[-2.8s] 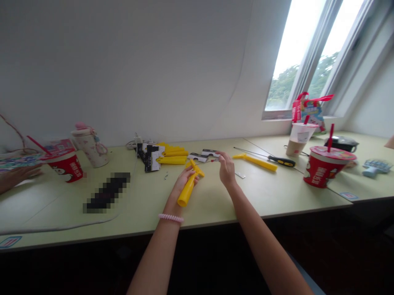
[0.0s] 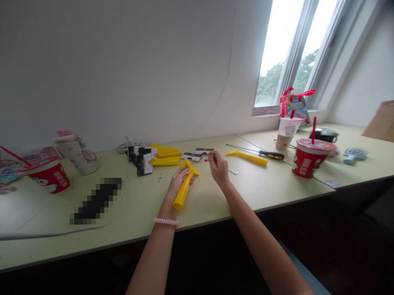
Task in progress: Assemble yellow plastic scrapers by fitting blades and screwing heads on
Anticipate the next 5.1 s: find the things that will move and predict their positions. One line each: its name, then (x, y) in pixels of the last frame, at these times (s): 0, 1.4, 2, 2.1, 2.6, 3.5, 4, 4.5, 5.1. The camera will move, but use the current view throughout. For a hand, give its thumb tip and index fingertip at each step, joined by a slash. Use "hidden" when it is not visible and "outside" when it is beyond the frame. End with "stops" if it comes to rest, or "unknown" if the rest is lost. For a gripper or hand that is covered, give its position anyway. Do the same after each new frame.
yellow plastic scraper: (183, 188) (152, 169) (159, 160) (159, 161) (157, 160) (154, 158) (154, 158) (151, 162) (150, 184)
small clear-handled screwdriver: (207, 160) (204, 170) stops
black and white card sleeve: (191, 156) (191, 156) (191, 155) (191, 155) (192, 152) (197, 149) (194, 151) (167, 154) (165, 153)
left hand: (191, 172)/(189, 165) (148, 165)/(123, 165) (149, 160)/(148, 158) (150, 160)/(148, 158) (144, 163)/(147, 160) (147, 160)/(148, 162) (147, 158)/(148, 160) (141, 161)/(143, 160) (150, 167)/(148, 166)
right hand: (211, 156)/(208, 156) (210, 172)/(207, 172) (191, 164)/(192, 160) (192, 163)/(193, 160) (192, 157)/(191, 156) (203, 154)/(197, 151) (198, 154)/(194, 153) (169, 172)/(166, 170) (167, 167)/(165, 169)

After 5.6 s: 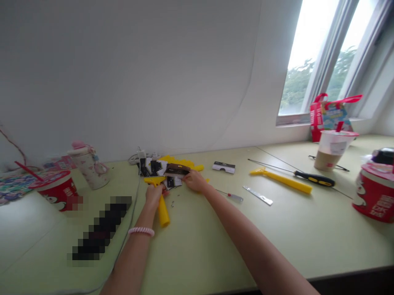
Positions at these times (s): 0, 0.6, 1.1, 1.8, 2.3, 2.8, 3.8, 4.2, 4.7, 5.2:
yellow plastic scraper: (162, 206) (160, 199) (166, 199) (162, 204) (165, 203) (184, 194) (246, 229) (249, 220) (174, 161) (175, 164)
black and white card sleeve: (178, 170) (178, 164) (180, 163) (181, 160) (182, 160) (206, 161) (224, 195) (217, 195) (159, 172) (159, 171)
yellow plastic scraper: (284, 179) (284, 179) (284, 179) (284, 179) (284, 179) (284, 179) (284, 179) (284, 179) (284, 179) (275, 178)
left hand: (164, 185)/(162, 181) (165, 183)/(165, 180) (169, 184)/(168, 181) (167, 189)/(167, 186) (168, 191)/(167, 184) (173, 177)/(178, 176) (212, 190)/(217, 184) (215, 194)/(205, 178) (167, 172)/(163, 164) (168, 175)/(164, 169)
right hand: (185, 179)/(182, 180) (185, 174)/(182, 177) (185, 175)/(184, 178) (185, 173)/(182, 177) (184, 175)/(181, 177) (214, 169)/(214, 158) (227, 183)/(227, 185) (227, 181)/(225, 174) (255, 184)/(246, 180) (288, 188)/(284, 179)

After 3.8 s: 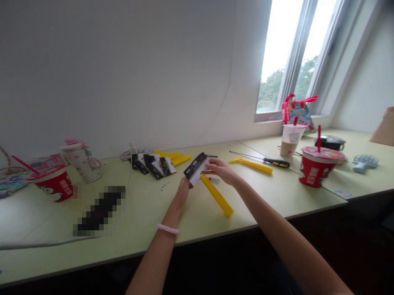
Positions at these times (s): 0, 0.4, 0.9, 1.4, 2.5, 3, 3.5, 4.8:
yellow plastic scraper: (214, 193) (218, 189) (163, 153) (165, 156) stops
black and white card sleeve: (196, 169) (194, 172) (150, 162) (149, 162) (155, 165) stops
yellow plastic scraper: (254, 166) (254, 166) (254, 166) (248, 164) (192, 193) (195, 202) stops
metal scraper blade: (233, 178) (233, 178) (233, 178) (233, 178) hidden (230, 177) (222, 166) (200, 172)
left hand: (193, 171)/(198, 168) (195, 175)/(189, 165) (157, 163)/(154, 157) (159, 167)/(155, 162) (190, 171)/(190, 169) (201, 178)/(205, 178) (201, 177)/(205, 179) (204, 178)/(206, 177)
right hand: (204, 165)/(205, 167) (206, 165)/(205, 160) (225, 165)/(219, 163) (256, 170)/(254, 164) (221, 172)/(224, 173) (235, 180)/(234, 178) (220, 164)/(217, 160) (201, 174)/(200, 173)

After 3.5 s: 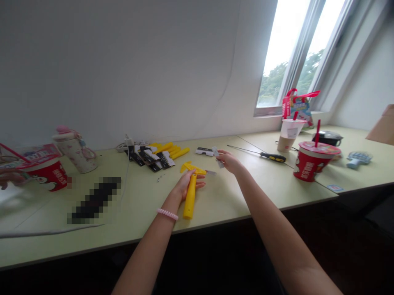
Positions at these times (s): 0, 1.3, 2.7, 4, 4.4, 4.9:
metal scraper blade: (219, 159) (196, 164) (188, 166) (178, 164) (175, 164) (178, 165)
left hand: (197, 170)/(201, 172) (200, 171)/(202, 170) (181, 163)/(180, 168) (176, 164)/(177, 166) stops
right hand: (216, 157)/(214, 153) (197, 167)/(196, 166) (196, 168)/(196, 171) (200, 162)/(198, 164) (185, 171)/(186, 167) (189, 169)/(188, 168)

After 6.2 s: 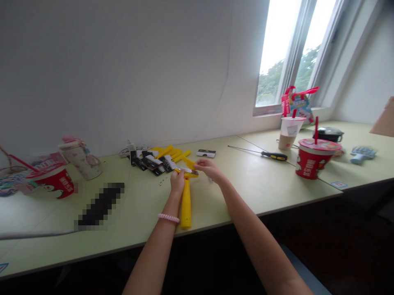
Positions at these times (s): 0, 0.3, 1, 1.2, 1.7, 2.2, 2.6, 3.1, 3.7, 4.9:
yellow plastic scraper: (186, 201) (186, 201) (186, 202) (188, 203) (185, 204) (186, 201) (187, 199) (187, 202) (188, 209) hidden
yellow plastic clamp plate: (190, 164) (186, 167) (183, 168) (183, 170) (184, 172) (183, 173) (187, 169) (196, 173) (203, 180) hidden
left hand: (185, 169)/(185, 171) (184, 169)/(185, 170) (177, 165)/(183, 168) (176, 168)/(181, 170) (176, 169)/(180, 169) unknown
right hand: (194, 165)/(195, 165) (191, 170)/(190, 170) (189, 170)/(189, 172) (189, 172)/(189, 173) (189, 173)/(185, 170) (189, 173)/(185, 165) (192, 169)/(190, 163) (195, 170)/(192, 170) (193, 172)/(195, 175) unknown

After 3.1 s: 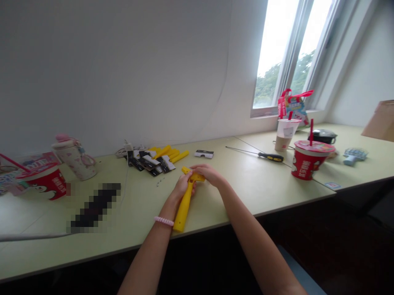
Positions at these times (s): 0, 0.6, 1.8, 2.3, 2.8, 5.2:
yellow plastic clamp plate: (193, 174) (201, 181) hidden hidden hidden hidden
left hand: (194, 171)/(197, 177) (202, 177)/(203, 184) unknown

